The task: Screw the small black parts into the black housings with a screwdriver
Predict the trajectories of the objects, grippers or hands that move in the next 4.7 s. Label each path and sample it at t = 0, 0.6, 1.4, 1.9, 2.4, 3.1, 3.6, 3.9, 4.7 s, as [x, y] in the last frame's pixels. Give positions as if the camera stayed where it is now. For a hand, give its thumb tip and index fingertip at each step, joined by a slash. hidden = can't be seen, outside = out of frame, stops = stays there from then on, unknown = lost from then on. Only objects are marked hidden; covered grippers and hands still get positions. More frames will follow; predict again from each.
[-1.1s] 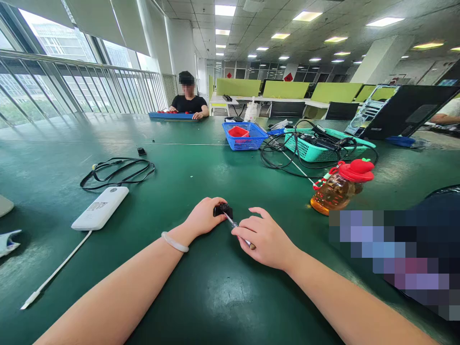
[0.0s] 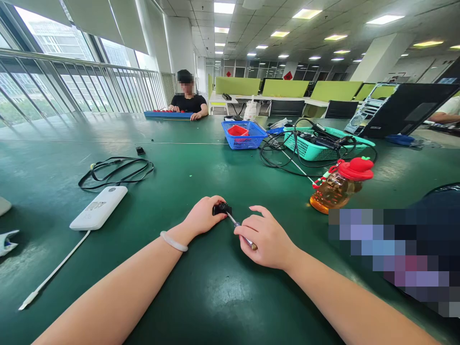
small silver screwdriver: [241, 231] [242, 228] [240, 229] [246, 221] [252, 216] [254, 221] [246, 229] [256, 219] [263, 204]
black plastic housing: [222, 209] [221, 209] [222, 209] [221, 209] [223, 213] [224, 215] [227, 216] [227, 217] [220, 201]
small black part with metal contacts: hidden hidden hidden [227, 202] [238, 204] stops
left hand: [224, 215]/[226, 205] [225, 214]/[226, 205] [223, 215]/[226, 205] [225, 216]/[226, 202] [228, 220]/[230, 207] [228, 226]/[231, 206] [228, 226]/[233, 207] [229, 224]/[234, 208] [217, 203]/[224, 194]
right hand: [243, 234]/[237, 236] [243, 230]/[237, 232] [241, 232]/[234, 233] [247, 224]/[240, 225] [250, 215]/[245, 217] [253, 218]/[248, 224] [245, 230]/[240, 235] [253, 218]/[248, 223] [262, 202]/[256, 204]

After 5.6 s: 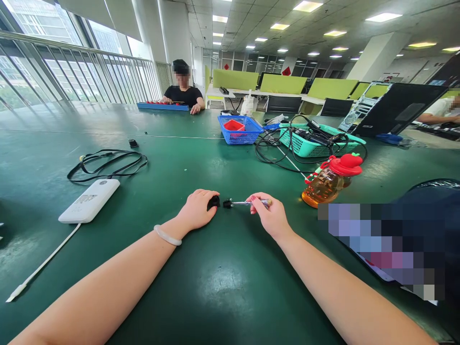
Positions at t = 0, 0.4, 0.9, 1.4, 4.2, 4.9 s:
small silver screwdriver: [252, 202] [255, 200] [253, 201] [254, 201] [250, 205] [247, 211]
black plastic housing: [213, 201] [219, 203] [195, 211] [138, 247] hidden hidden
black plastic housing: hidden hidden hidden hidden [73, 252] [225, 203]
left hand: [215, 207]/[221, 196] [229, 211]/[226, 199] [232, 211]/[229, 206] [139, 253]/[144, 245] [83, 247]/[74, 251] [229, 210]/[228, 196]
right hand: [251, 197]/[247, 203] [257, 195]/[250, 202] [254, 198]/[247, 202] [254, 199]/[248, 203] [249, 203]/[243, 207] [244, 212]/[240, 216]

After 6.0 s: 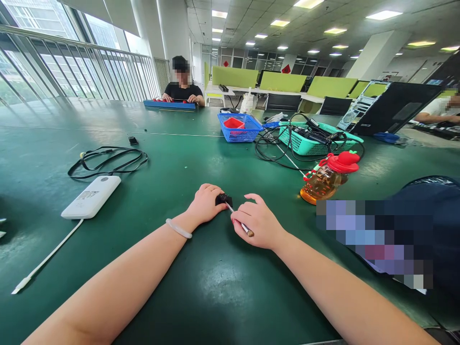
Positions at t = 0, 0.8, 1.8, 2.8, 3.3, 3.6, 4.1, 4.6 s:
small silver screwdriver: [239, 219] [249, 205] [244, 222] [240, 221] [239, 221] [236, 223] [240, 222] [244, 218]
right hand: [235, 219]/[234, 223] [247, 200]/[244, 208] [239, 220]/[237, 225] [235, 219]/[235, 224] [234, 219]/[234, 224] [232, 222]/[234, 226] [234, 219]/[235, 225] [240, 214]/[238, 221]

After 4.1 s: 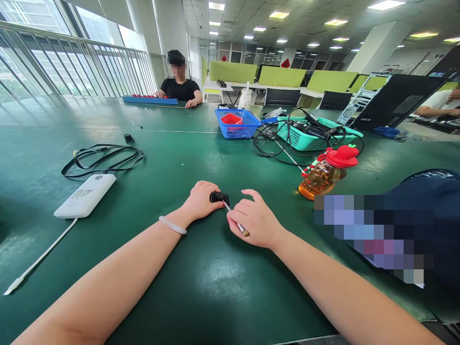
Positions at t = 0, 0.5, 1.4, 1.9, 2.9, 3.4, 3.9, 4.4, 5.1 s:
small silver screwdriver: [236, 218] [240, 214] [251, 195] [251, 196] [260, 197] [245, 209] [253, 194] [246, 200] [242, 208]
black plastic housing: [219, 197] [219, 197] [224, 206] [227, 211] [223, 201] stops
left hand: [224, 204]/[220, 194] [224, 204]/[221, 194] [228, 216]/[227, 203] [230, 223]/[231, 209] [228, 211]/[228, 196] [228, 210]/[225, 198] stops
right hand: [230, 216]/[232, 222] [236, 211]/[234, 218] [256, 178]/[247, 194] [258, 176]/[250, 194] [262, 182]/[256, 202] [237, 205]/[240, 216] [250, 184]/[248, 195] [241, 198]/[240, 204] [234, 206]/[236, 213]

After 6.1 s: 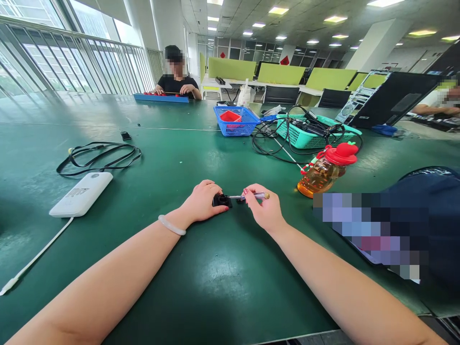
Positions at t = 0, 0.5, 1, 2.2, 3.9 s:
small silver screwdriver: [249, 196] [269, 189] [271, 190] [266, 191] [256, 197]
black plastic housing: [221, 200] [218, 187] [211, 189] [201, 204] [35, 235]
small round black part: [241, 199] [241, 199] [244, 200] [233, 206] hidden
left hand: [226, 208]/[222, 198] [222, 191]/[217, 184] [215, 190]/[213, 182] [238, 212]/[237, 206] [55, 231]/[49, 224]
right hand: [246, 189]/[245, 199] [270, 177]/[265, 191] [273, 175]/[271, 190] [267, 179]/[265, 194] [255, 185]/[255, 200]

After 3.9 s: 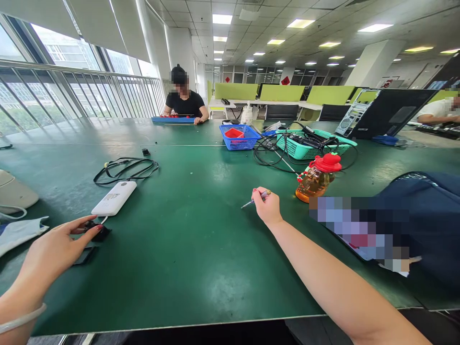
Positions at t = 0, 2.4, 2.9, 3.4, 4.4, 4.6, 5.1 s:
small silver screwdriver: [255, 199] [252, 199] [254, 199] [253, 199] [243, 210] [241, 213] [238, 213]
black plastic housing: hidden [97, 242] [120, 238] [138, 236] [223, 202] stops
right hand: [254, 189]/[255, 202] [252, 191]/[253, 203] [252, 190]/[253, 203] [250, 191]/[252, 204] [241, 210]/[239, 214] [238, 213]/[235, 216] [233, 217]/[232, 216]

